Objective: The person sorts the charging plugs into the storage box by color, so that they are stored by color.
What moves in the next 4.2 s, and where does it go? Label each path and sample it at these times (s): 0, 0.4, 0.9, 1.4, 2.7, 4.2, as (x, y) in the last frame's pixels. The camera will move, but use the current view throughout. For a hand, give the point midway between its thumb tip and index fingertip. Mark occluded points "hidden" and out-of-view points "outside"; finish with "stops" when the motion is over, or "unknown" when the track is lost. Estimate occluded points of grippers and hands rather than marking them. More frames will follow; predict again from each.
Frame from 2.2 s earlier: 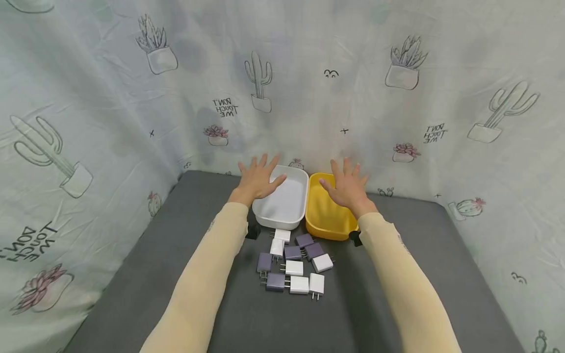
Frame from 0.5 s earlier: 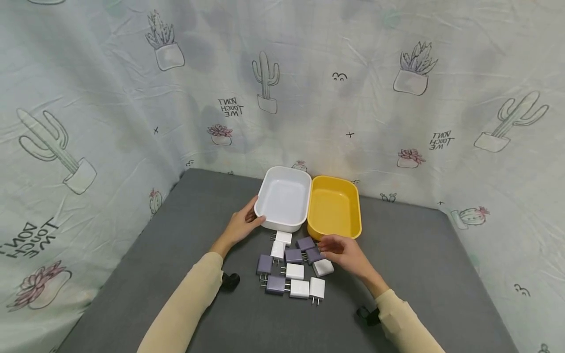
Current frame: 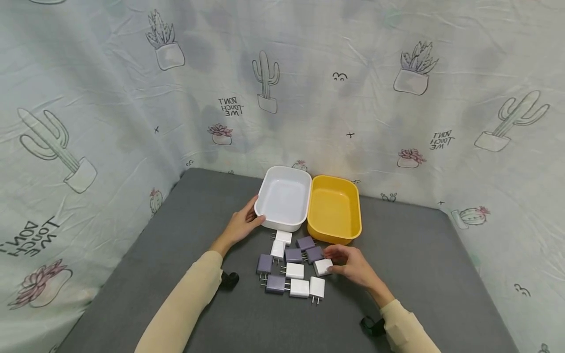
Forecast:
white charging plug: (323, 267) (325, 268) (324, 266) (313, 255) (291, 213) (281, 208)
right hand: (323, 264) (326, 271) (325, 268) (313, 257) (292, 214) (281, 208)

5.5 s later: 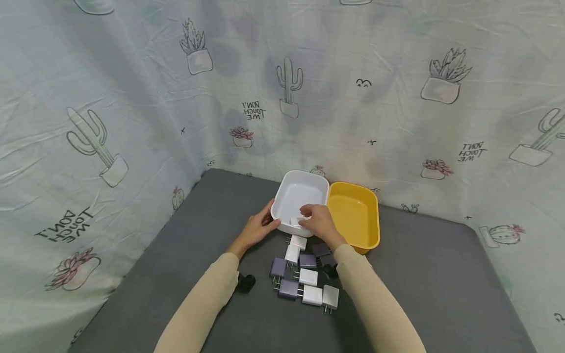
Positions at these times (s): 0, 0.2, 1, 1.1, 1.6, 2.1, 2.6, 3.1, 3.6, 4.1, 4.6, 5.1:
purple charging plug: (328, 261) (328, 261) (328, 261) (328, 261) (328, 261) (328, 261) (330, 261) (331, 264) (332, 260) (337, 240) (344, 230) (342, 228)
right hand: (297, 217) (299, 217) (309, 230) (311, 233) (322, 242) (323, 255) (329, 260) (331, 268) (332, 263) (337, 242) (345, 231) (343, 230)

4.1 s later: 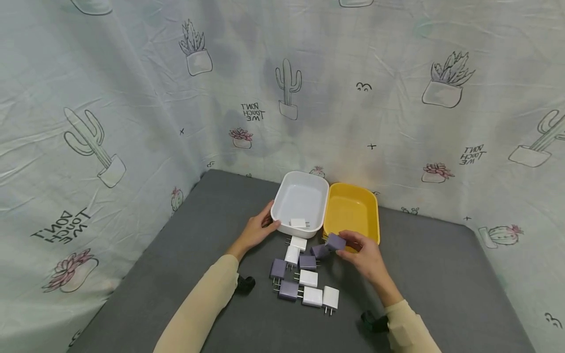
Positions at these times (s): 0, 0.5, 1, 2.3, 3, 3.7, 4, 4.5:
purple charging plug: (335, 242) (343, 232) (341, 230) (338, 234) stops
right hand: (336, 245) (344, 233) (342, 232) (339, 228) (323, 236) (311, 259) (309, 262) (307, 264)

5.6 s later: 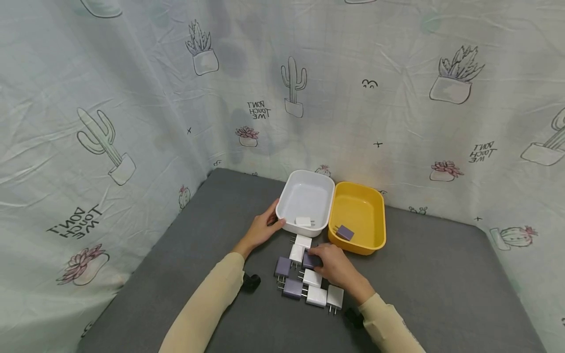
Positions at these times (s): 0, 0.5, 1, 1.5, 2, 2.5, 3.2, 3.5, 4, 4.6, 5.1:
purple charging plug: (311, 260) (310, 260) (314, 248) (325, 237) (342, 226) (354, 227) (352, 227) stops
right hand: (308, 264) (308, 262) (314, 252) (324, 241) (343, 228) (355, 227) (352, 228) (350, 229) (343, 223) (321, 243) (319, 254)

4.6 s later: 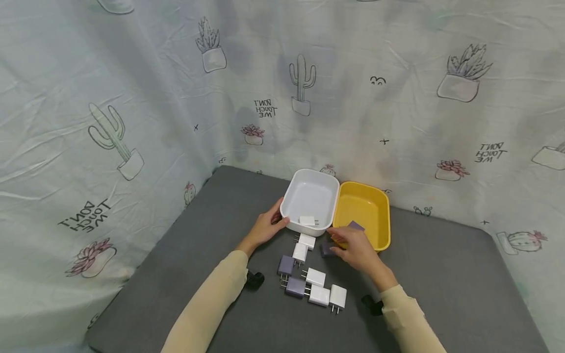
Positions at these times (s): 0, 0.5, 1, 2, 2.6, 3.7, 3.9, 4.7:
purple charging plug: (328, 249) (327, 251) (328, 259) (330, 261) (343, 245) (363, 235) (363, 237) (360, 239)
right hand: (327, 242) (324, 253) (323, 264) (331, 265) (343, 249) (365, 239) (365, 241) (363, 243)

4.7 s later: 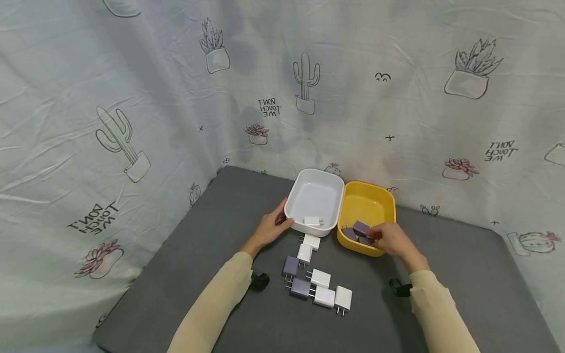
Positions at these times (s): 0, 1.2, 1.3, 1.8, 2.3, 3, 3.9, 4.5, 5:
white charging plug: (320, 278) (320, 278) (320, 278) (320, 278) (321, 278) (322, 273) (323, 234) (324, 212) (322, 205)
right hand: (370, 244) (340, 240) (339, 241) (324, 260) (316, 279) (319, 274) (321, 235) (322, 214) (320, 206)

